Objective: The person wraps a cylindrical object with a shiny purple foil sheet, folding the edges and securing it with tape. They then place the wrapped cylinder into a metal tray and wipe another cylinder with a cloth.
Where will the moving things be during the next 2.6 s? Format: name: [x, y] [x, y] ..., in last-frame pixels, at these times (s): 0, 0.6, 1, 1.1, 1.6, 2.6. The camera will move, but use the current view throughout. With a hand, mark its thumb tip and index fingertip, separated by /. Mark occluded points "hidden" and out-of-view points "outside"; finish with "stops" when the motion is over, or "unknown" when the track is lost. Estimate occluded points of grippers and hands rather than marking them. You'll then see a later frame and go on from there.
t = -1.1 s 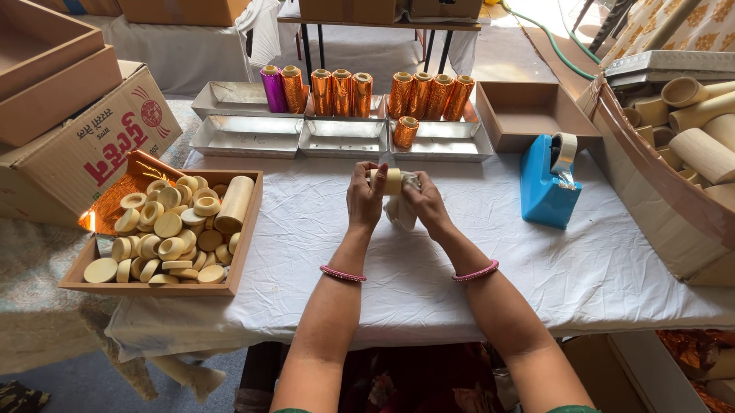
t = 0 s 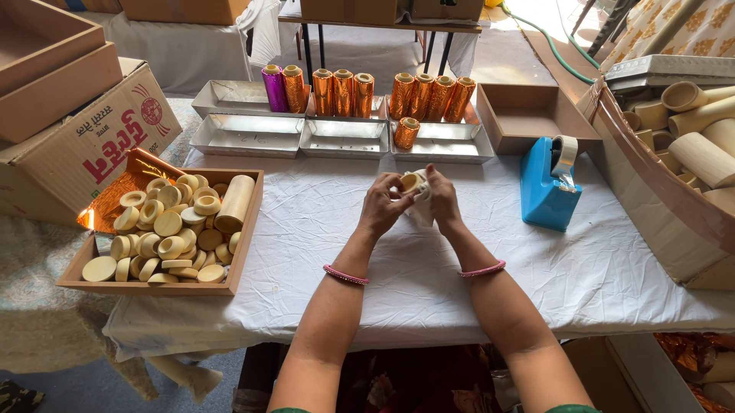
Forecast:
short pale bamboo cylinder: [411, 182] [412, 175] [398, 191] [398, 186] [400, 184] [393, 177]
white wiping cloth: [423, 206] [422, 200] [403, 181] [409, 183] [420, 194] [401, 201]
left hand: [416, 192]/[405, 186] [411, 183]/[405, 175] [405, 199]/[397, 180] [402, 199]/[396, 175] [409, 189]/[395, 168] [406, 181]/[384, 160]
right hand: [431, 169]/[415, 173] [422, 171]/[420, 163] [400, 182]/[401, 160] [407, 179]/[407, 158] [429, 168]/[414, 166] [416, 175]/[406, 175]

